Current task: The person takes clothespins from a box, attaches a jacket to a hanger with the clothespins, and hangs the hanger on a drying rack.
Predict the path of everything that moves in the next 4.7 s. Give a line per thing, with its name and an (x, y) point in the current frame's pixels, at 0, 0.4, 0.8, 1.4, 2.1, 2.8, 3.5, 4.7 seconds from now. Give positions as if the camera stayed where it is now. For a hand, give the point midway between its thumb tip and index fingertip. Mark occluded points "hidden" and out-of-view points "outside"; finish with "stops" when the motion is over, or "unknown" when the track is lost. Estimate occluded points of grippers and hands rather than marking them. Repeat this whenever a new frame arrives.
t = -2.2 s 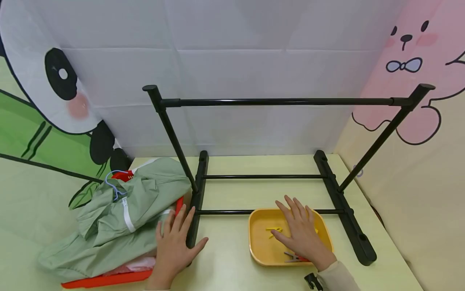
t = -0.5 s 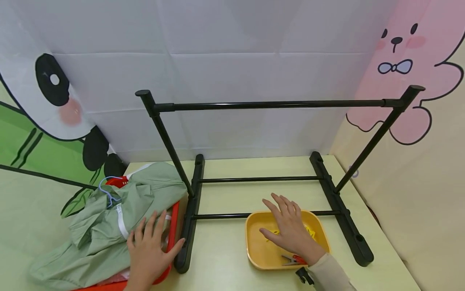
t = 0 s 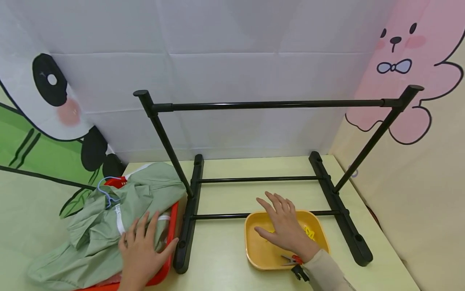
left hand: (163, 225) (158, 224) (152, 224) (146, 224) (134, 222) (121, 225) (109, 228) (93, 231)
right hand: (250, 213) (246, 212) (242, 212) (235, 212) (227, 212) (219, 212) (212, 212) (198, 210)

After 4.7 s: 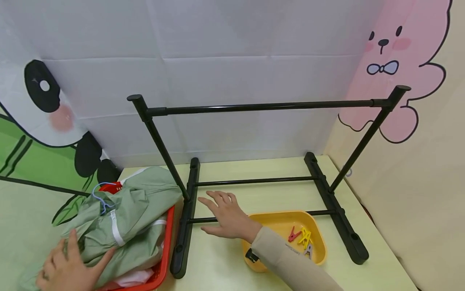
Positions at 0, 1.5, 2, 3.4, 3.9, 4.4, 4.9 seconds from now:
right hand: (195, 212) (185, 205) (180, 203) (177, 203) unknown

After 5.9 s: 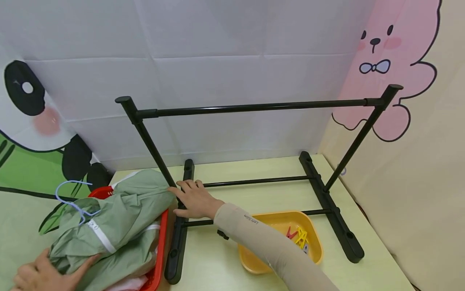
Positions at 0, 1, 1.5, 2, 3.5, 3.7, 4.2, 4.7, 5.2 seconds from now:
green jacket on a blue hanger: (103, 235) (105, 235) (105, 235) (106, 233) (107, 227) (107, 227) (109, 226) stops
left hand: (67, 253) (61, 266) (66, 266) unknown

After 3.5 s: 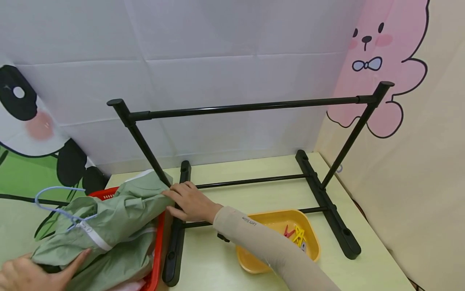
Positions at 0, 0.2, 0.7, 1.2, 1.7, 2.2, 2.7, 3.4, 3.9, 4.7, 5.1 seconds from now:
green jacket on a blue hanger: (102, 231) (102, 231) (104, 230) (105, 230) (107, 230) (108, 230) (110, 229) (113, 231) (114, 230) stops
left hand: (55, 261) (55, 259) (56, 255) (61, 252) (65, 250) (69, 249) (70, 247) (74, 245) (77, 244) (79, 234) (79, 233)
right hand: (160, 201) (161, 200) (162, 199) (162, 199) (164, 199) (165, 200) (166, 199) (170, 201) (172, 201) stops

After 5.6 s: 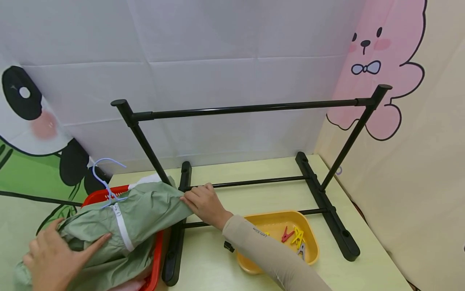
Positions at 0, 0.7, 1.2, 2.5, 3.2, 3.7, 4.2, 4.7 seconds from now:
left hand: (78, 227) (75, 230) (72, 238) (73, 249) (71, 249) (70, 244) (65, 246) (65, 246)
right hand: (177, 198) (178, 199) (179, 197) (184, 195) (186, 196) stops

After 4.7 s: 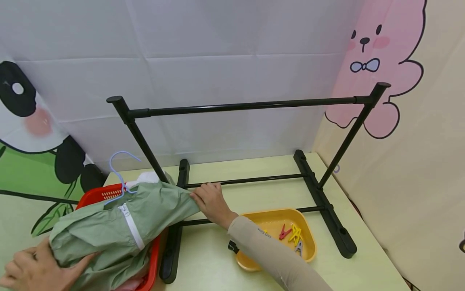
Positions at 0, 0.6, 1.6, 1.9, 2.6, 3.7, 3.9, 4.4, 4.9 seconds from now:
right hand: (186, 195) (188, 196) (190, 199) (190, 201) (192, 202) (202, 200) (203, 200) stops

